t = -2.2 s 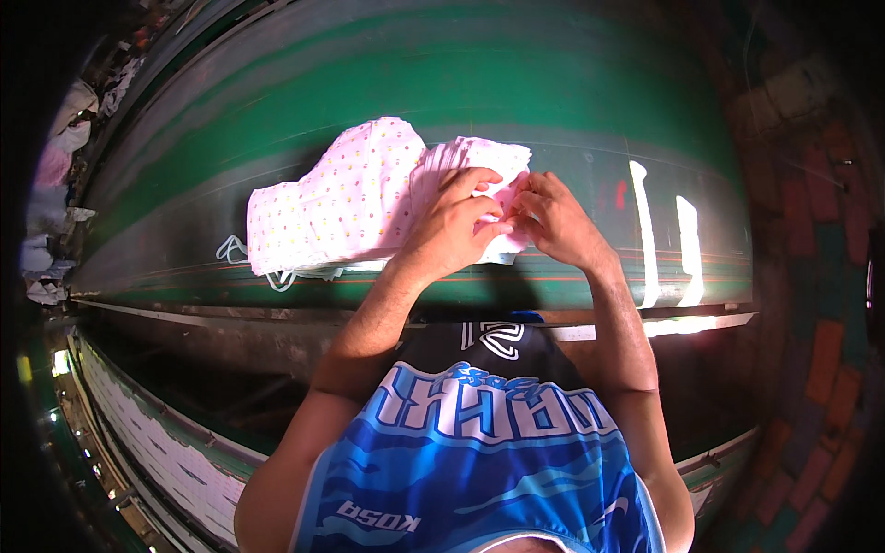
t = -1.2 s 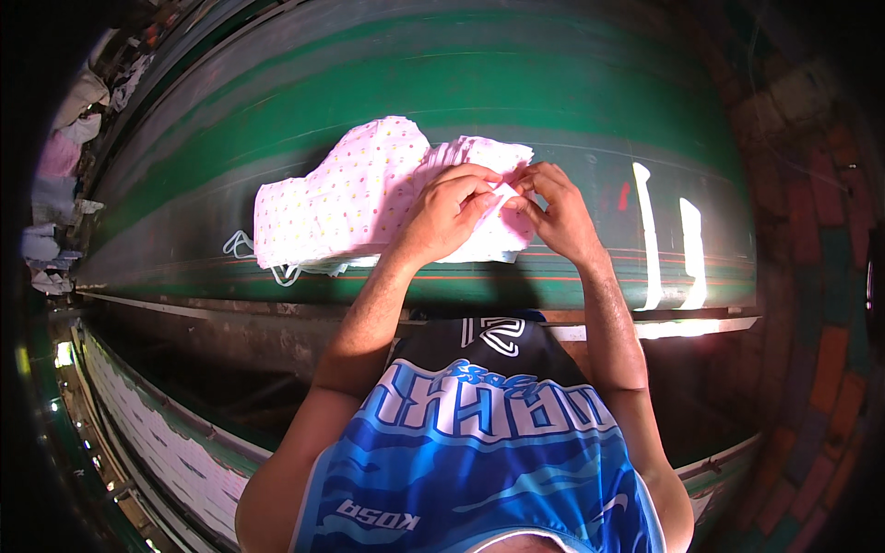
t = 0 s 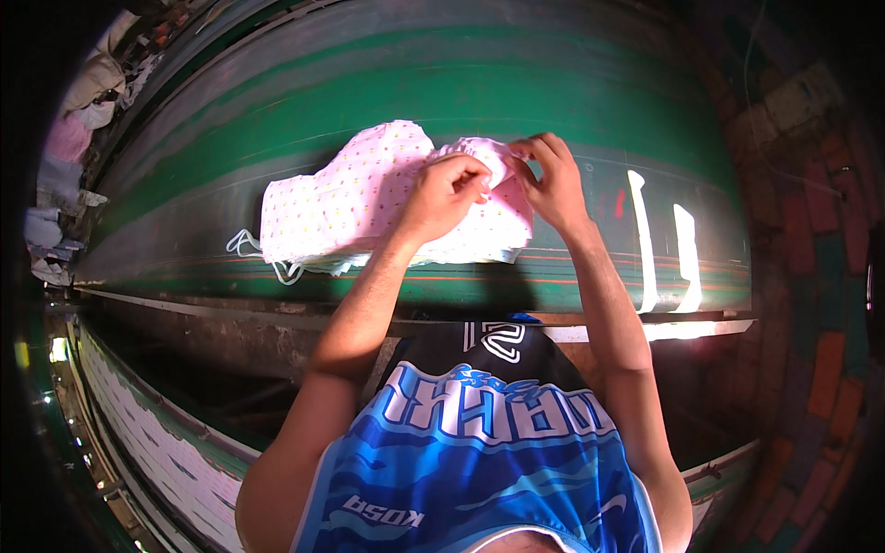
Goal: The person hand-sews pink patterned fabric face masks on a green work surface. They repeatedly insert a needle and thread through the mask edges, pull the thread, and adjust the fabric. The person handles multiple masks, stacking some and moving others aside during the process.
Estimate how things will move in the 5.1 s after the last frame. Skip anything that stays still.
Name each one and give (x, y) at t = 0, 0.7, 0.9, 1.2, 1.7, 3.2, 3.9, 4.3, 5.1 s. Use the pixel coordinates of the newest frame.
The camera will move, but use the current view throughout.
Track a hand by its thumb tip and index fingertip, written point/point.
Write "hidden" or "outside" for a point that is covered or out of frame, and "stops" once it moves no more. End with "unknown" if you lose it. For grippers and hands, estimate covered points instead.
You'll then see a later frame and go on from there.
bundle of pink dotted fabric pieces: (380, 194) (383, 191) (385, 193) (385, 193) (383, 194) (386, 192) (384, 194) (352, 184) (372, 193)
left hand: (483, 179)/(486, 178) (491, 192)/(493, 187) (495, 234)/(498, 220) (495, 232)/(495, 222) (492, 234)/(488, 230) (499, 221)/(497, 215) (497, 204)/(492, 201) (441, 162)/(449, 149) (487, 206)/(486, 181)
right hand: (512, 162)/(514, 150) (527, 219)/(523, 211) (528, 211)/(527, 203) (517, 203)/(533, 198) (518, 235)/(532, 226) (516, 228)/(520, 233) (523, 214)/(528, 196) (498, 179)/(498, 167) (496, 157)/(502, 153)

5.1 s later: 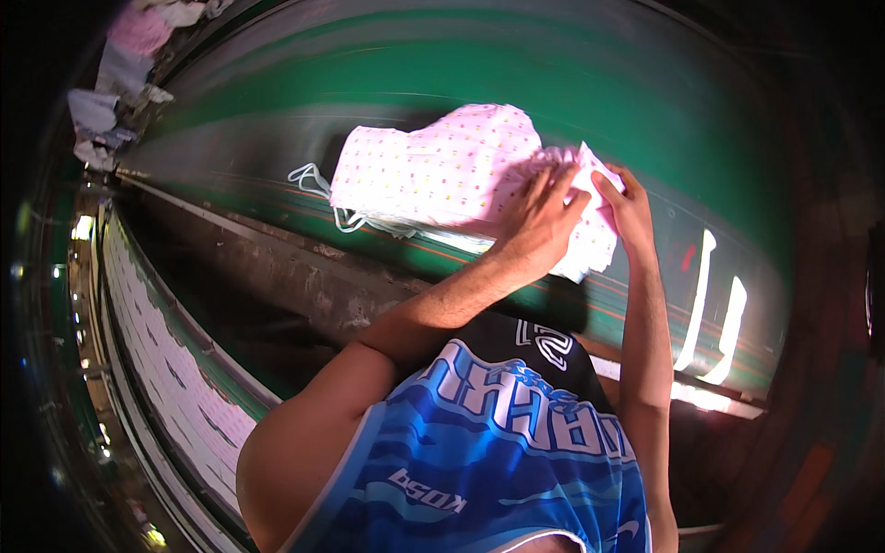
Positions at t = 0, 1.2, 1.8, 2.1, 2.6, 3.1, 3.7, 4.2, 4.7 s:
bundle of pink dotted fabric pieces: (463, 169) (505, 165) (478, 141) (481, 157) (495, 171) (516, 157) (574, 166) (575, 169) (590, 181)
left hand: (574, 219)/(581, 195) (508, 196)/(498, 144) (382, 180)/(385, 150) (381, 176)/(388, 146) (399, 185)/(419, 156) (411, 160)/(429, 131) (467, 129)/(467, 122) (464, 138)/(464, 125) (437, 150)/(450, 129)
right hand: (593, 174)/(596, 171) (588, 172)/(572, 146) (594, 114)/(592, 95) (606, 169)/(604, 146) (623, 216)/(602, 195) (650, 211)/(644, 185) (672, 209)/(667, 181) (666, 209)/(662, 182) (654, 223)/(660, 183)

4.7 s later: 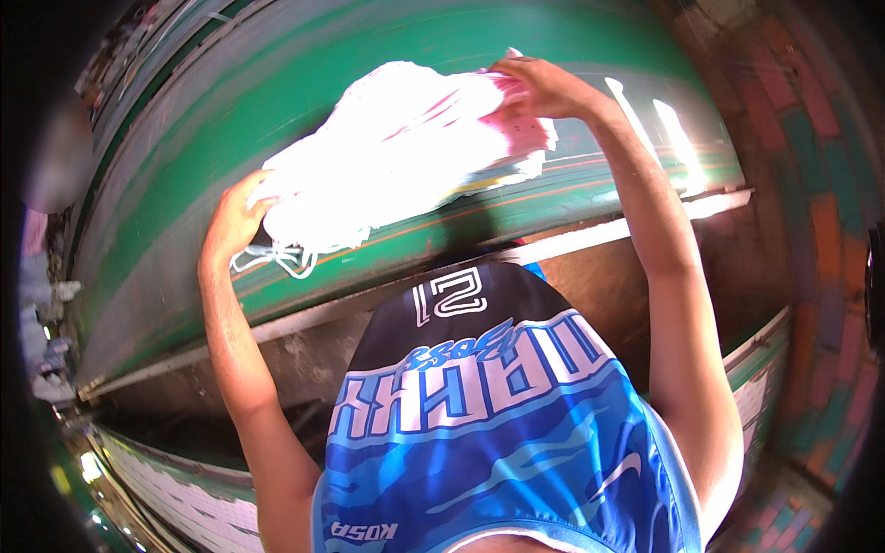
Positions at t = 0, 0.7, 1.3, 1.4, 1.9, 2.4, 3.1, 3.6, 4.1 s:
bundle of pink dotted fabric pieces: (394, 122) (383, 113) (379, 41) (420, 51) (499, 92) (507, 86) stops
stack of pink dotted fabric pieces: (412, 177) (412, 177) (412, 177) (412, 177) (412, 177) (412, 177) (341, 179) (318, 181) (337, 175)
left hand: (269, 199)/(270, 173) (249, 200)/(256, 179) (181, 111)/(196, 71) (247, 77)/(263, 52) (355, 110)/(363, 90) (404, 152)/(406, 139) (455, 165)/(452, 153) (424, 179)/(416, 175) (446, 153)/(442, 148)
right hand: (502, 108)/(482, 69) (471, 109)/(464, 92) (546, 41)/(544, 6) (582, 49)/(573, 19) (571, 191)/(569, 164) (508, 190)/(507, 166) (494, 192)/(495, 182) (447, 197)/(449, 185) (491, 187)/(492, 181)

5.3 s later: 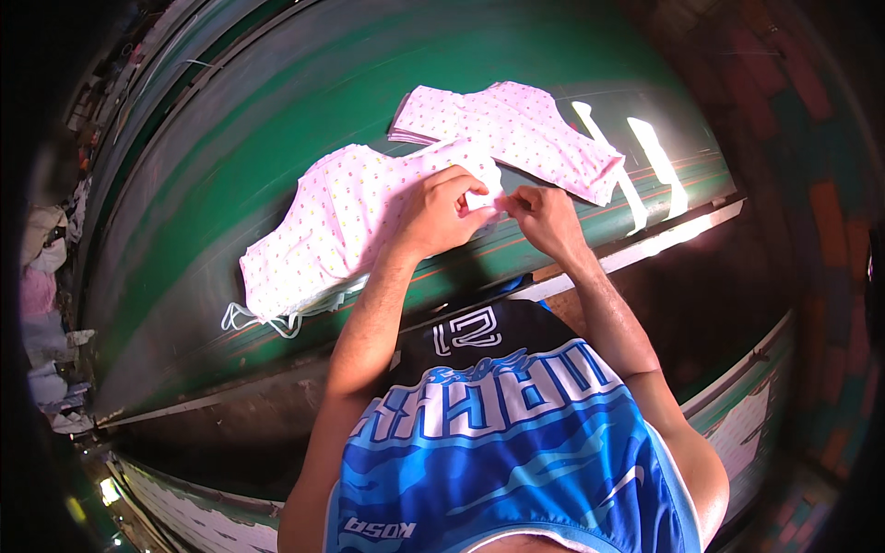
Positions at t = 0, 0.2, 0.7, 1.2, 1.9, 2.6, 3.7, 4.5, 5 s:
left hand: (481, 207)/(481, 195) (491, 209)/(481, 189) (458, 179)/(467, 176) (478, 205)/(476, 191) (469, 181)/(470, 179) (455, 187)/(468, 177) (448, 179)/(464, 179) (477, 207)/(475, 197) (490, 204)/(475, 197)
right hand: (503, 201)/(509, 205) (497, 187)/(507, 198) (489, 198)/(503, 207) (496, 192)/(509, 195) (497, 185)/(513, 190) (497, 190)/(514, 185) (488, 203)/(504, 203) (501, 173)/(511, 173) (510, 204)/(517, 201)

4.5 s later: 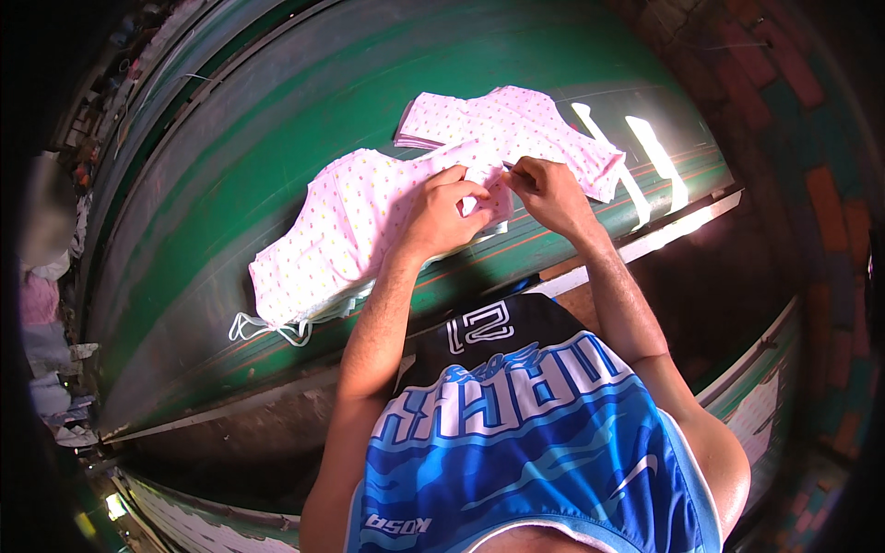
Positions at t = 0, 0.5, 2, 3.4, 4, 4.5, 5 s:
left hand: (484, 212)/(483, 202) (498, 209)/(483, 202) (467, 187)/(471, 182) (490, 209)/(485, 182) (475, 182)/(467, 174) (457, 165)/(449, 131) (433, 161)/(427, 133)
right hand: (507, 177)/(517, 178) (517, 208)/(524, 205) (493, 205)/(510, 211) (524, 201)/(532, 210) (505, 176)/(510, 173) (503, 204)/(520, 207) (507, 197)/(512, 200)

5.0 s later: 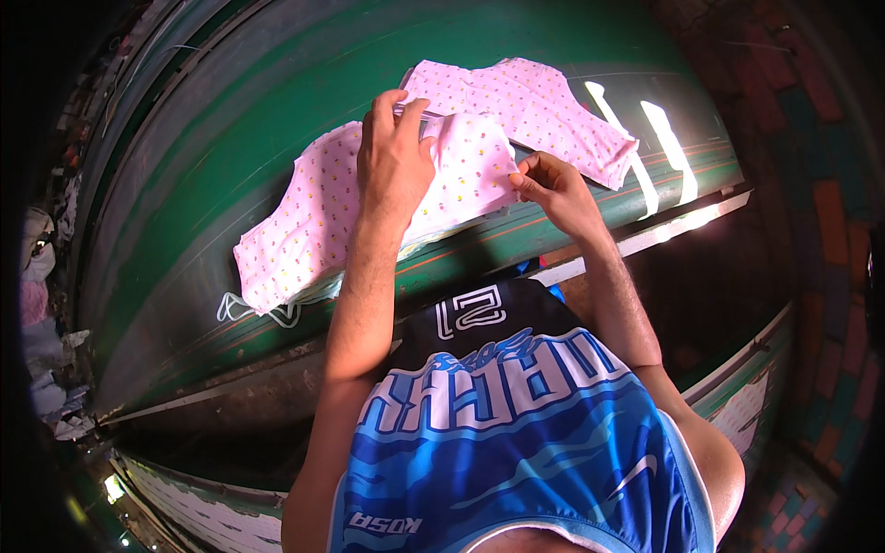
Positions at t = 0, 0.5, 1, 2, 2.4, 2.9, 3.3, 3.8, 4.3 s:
left hand: (430, 136)/(425, 107) (513, 205)/(505, 174) (448, 140)/(447, 116) (479, 182)/(483, 149) (422, 140)/(412, 115) (493, 190)/(495, 168) (486, 181)/(488, 162) (478, 179)/(477, 170) (477, 177)/(483, 167)
right hand: (508, 177)/(513, 181) (505, 173)/(513, 159) (509, 177)/(513, 170) (505, 161)/(505, 154) (501, 182)/(513, 183) (498, 180)/(513, 188) (509, 177)/(523, 188) (494, 189)/(507, 191) (511, 191)/(516, 193)

